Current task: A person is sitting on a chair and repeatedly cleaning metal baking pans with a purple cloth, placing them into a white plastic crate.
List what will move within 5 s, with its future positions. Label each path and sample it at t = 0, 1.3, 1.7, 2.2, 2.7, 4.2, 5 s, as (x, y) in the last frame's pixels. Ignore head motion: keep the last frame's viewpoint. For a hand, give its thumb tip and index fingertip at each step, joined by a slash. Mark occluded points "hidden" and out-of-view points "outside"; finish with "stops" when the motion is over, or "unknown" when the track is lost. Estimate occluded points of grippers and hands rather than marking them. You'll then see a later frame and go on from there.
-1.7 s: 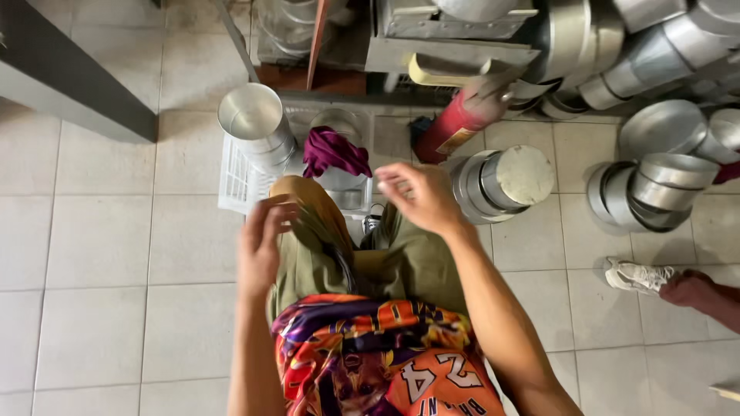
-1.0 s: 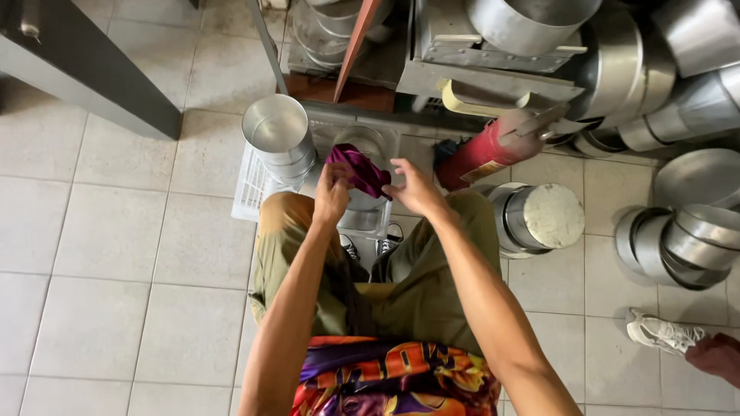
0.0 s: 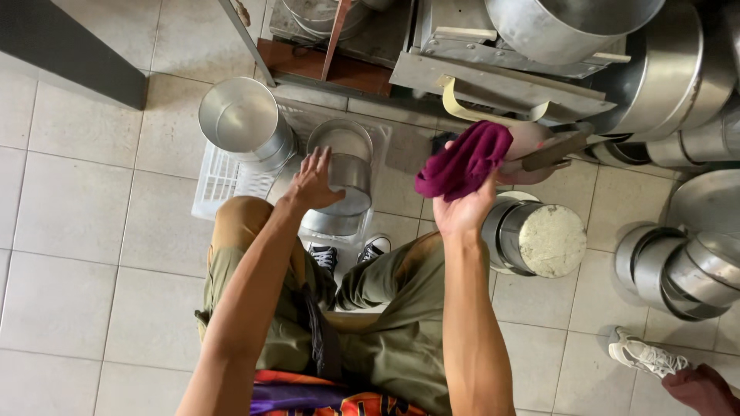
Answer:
purple cloth: (465, 161) (297, 205) (341, 180) (359, 196) (318, 220) (347, 226) (372, 226)
round metal baking pan: (343, 186) (369, 188) (357, 190) (365, 203) (363, 195) (352, 217) (347, 212)
left hand: (346, 196)/(328, 148) (289, 193)/(308, 194) (286, 192)/(300, 190) (302, 185)/(321, 202) (292, 181)/(313, 204) (296, 195)/(308, 228) (310, 194)/(308, 217)
right hand: (497, 159)/(475, 142) (294, 224)/(282, 201) (358, 187)/(345, 163) (362, 204)/(369, 179) (317, 237)/(317, 209) (354, 225)/(360, 191) (375, 220)/(385, 193)

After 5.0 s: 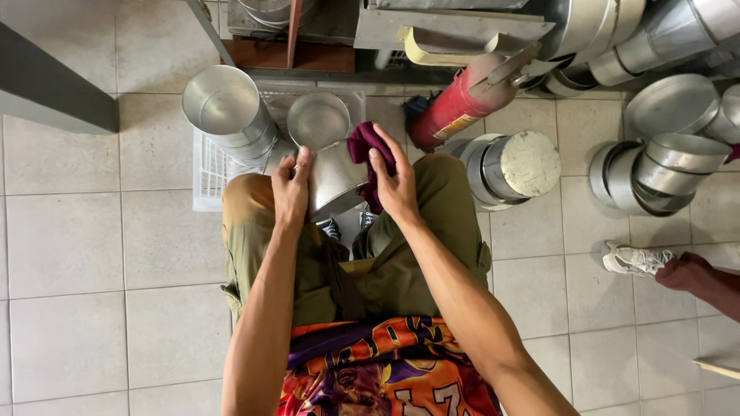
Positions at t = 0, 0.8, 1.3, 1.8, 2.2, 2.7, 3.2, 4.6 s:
purple cloth: (370, 156) (393, 153) (358, 150) (382, 136) (379, 138) (398, 157) (381, 166) (380, 154)
round metal baking pan: (340, 178) (344, 170) (336, 177) (348, 166) (343, 167) (348, 152) (342, 177) (350, 167)
left hand: (306, 150)/(308, 175) (291, 146)/(298, 148) (335, 159)/(314, 170) (339, 159)/(322, 177) (330, 163)/(315, 182) (300, 146)/(307, 131) (351, 174)/(318, 148) (355, 180)/(326, 182)
right hand: (372, 151)/(374, 124) (390, 138)/(389, 125) (372, 160)/(362, 130) (377, 136)/(378, 110) (384, 126)/(384, 104) (398, 131)/(403, 118) (392, 141)/(391, 137) (374, 164)/(365, 141)

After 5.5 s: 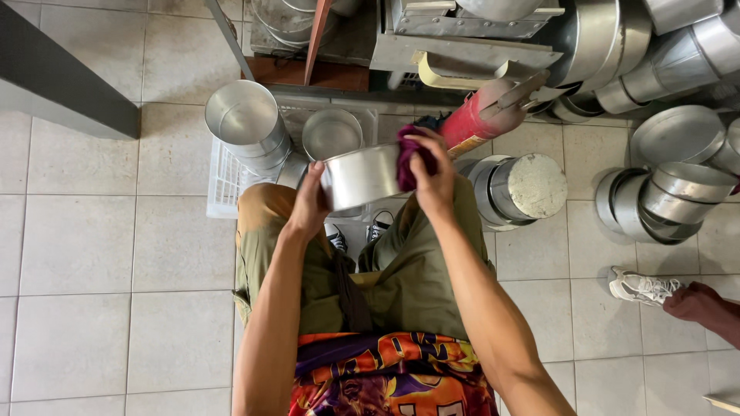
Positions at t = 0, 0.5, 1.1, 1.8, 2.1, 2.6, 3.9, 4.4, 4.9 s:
purple cloth: (414, 157) (380, 153) (388, 156) (404, 166) (405, 166) (391, 162) (336, 198) (325, 205) (346, 208)
round metal baking pan: (363, 177) (346, 166) (344, 175) (347, 161) (376, 143) (348, 153) (363, 183) (357, 175) (364, 178)
left hand: (325, 150)/(322, 150) (332, 174)/(311, 171) (295, 155)/(332, 156) (289, 149)/(331, 160) (305, 156)/(314, 152) (298, 155)/(299, 139) (322, 180)/(325, 143) (309, 172)/(317, 138) (329, 167)/(323, 136)
right hand: (410, 153)/(408, 139) (368, 159)/(376, 137) (380, 161)/(376, 142) (408, 148)/(392, 142) (402, 158)/(403, 161) (396, 148)/(384, 165) (322, 174)/(318, 163) (316, 205)/(316, 196) (358, 230)/(342, 212)

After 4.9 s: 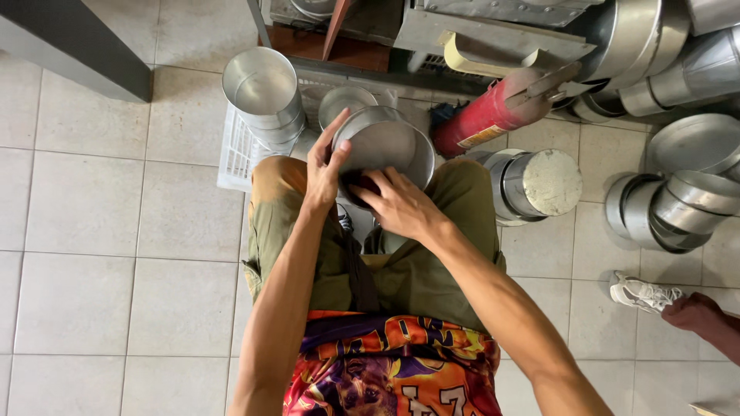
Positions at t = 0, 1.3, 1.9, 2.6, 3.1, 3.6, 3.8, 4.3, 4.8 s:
purple cloth: (361, 186) (379, 183) (377, 179) (375, 186) (355, 165) (366, 175) (370, 161) (377, 185) (356, 169)
round metal baking pan: (384, 156) (394, 155) (387, 147) (387, 154) (387, 138) (388, 145) (395, 151) (392, 159) (380, 140)
left hand: (349, 141)/(345, 108) (369, 148)/(370, 114) (343, 136)/(349, 106) (362, 144)/(363, 106) (351, 140)/(336, 103) (361, 142)/(352, 106) (370, 150)/(358, 109) (362, 139)/(362, 108) (349, 144)/(334, 102)
right hand: (371, 209)/(357, 189) (385, 189)/(379, 175) (401, 185)/(377, 177) (377, 215)/(376, 189) (349, 193)/(342, 159) (361, 175)/(364, 168) (373, 144)/(361, 144) (398, 204)/(380, 184) (348, 195)/(347, 168)

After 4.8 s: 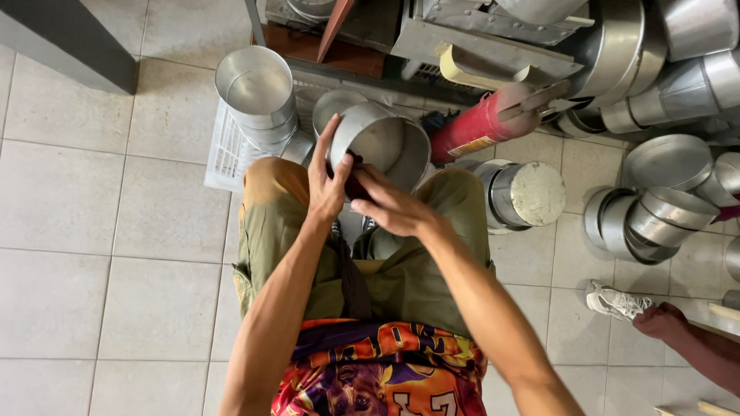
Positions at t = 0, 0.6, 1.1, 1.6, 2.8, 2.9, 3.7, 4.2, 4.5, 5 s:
purple cloth: (355, 179) (393, 155) (366, 144) (409, 158) (405, 142) (416, 148) (365, 189) (371, 140) (380, 169) (384, 157)
round metal baking pan: (380, 151) (382, 160) (390, 158) (392, 174) (386, 181) (389, 175) (387, 168) (393, 160) (388, 159) (393, 184)
left hand: (351, 155)/(336, 112) (365, 160)/(351, 118) (349, 145)/(349, 118) (362, 145)/(365, 133) (360, 145)/(360, 149) (366, 140)/(369, 144) (364, 157)/(358, 122) (353, 148)/(355, 120) (348, 145)/(351, 123) (369, 157)/(372, 136)
right hand: (347, 205)/(345, 177) (387, 179)/(385, 170) (352, 151)/(352, 141) (402, 187)/(406, 190) (399, 171)/(399, 169) (402, 181)/(407, 181) (356, 199)/(359, 191) (357, 141)/(364, 133) (394, 184)/(393, 185) (387, 170)/(390, 169)

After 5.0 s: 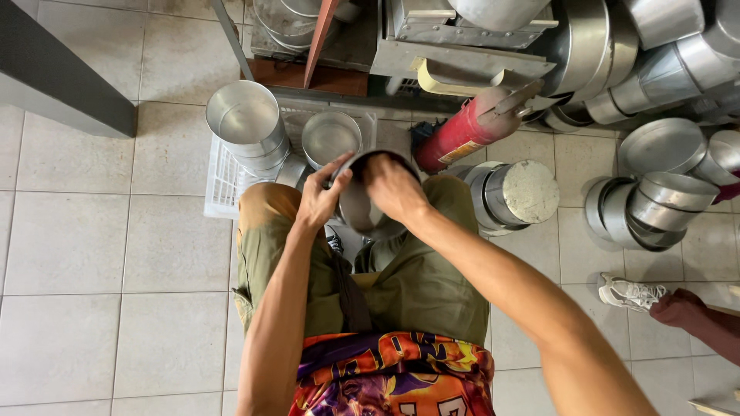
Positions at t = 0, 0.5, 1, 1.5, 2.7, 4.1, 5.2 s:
purple cloth: (370, 170) (349, 168) (350, 197) (419, 169) (417, 144) (543, 233) (484, 295)
round metal baking pan: (379, 194) (375, 175) (361, 166) (361, 198) (339, 165) (552, 189) (512, 275)
left hand: (352, 172)/(355, 151) (337, 169)/(335, 140) (330, 159)/(309, 133) (324, 155)/(343, 161) (279, 160)/(303, 183) (501, 240)/(507, 230) (498, 238)/(497, 235)
right hand: (375, 181)/(377, 181) (345, 148)/(346, 144) (350, 216)/(348, 204) (400, 180)/(400, 160) (422, 132)/(421, 129) (553, 209)/(557, 217) (492, 286)/(489, 290)

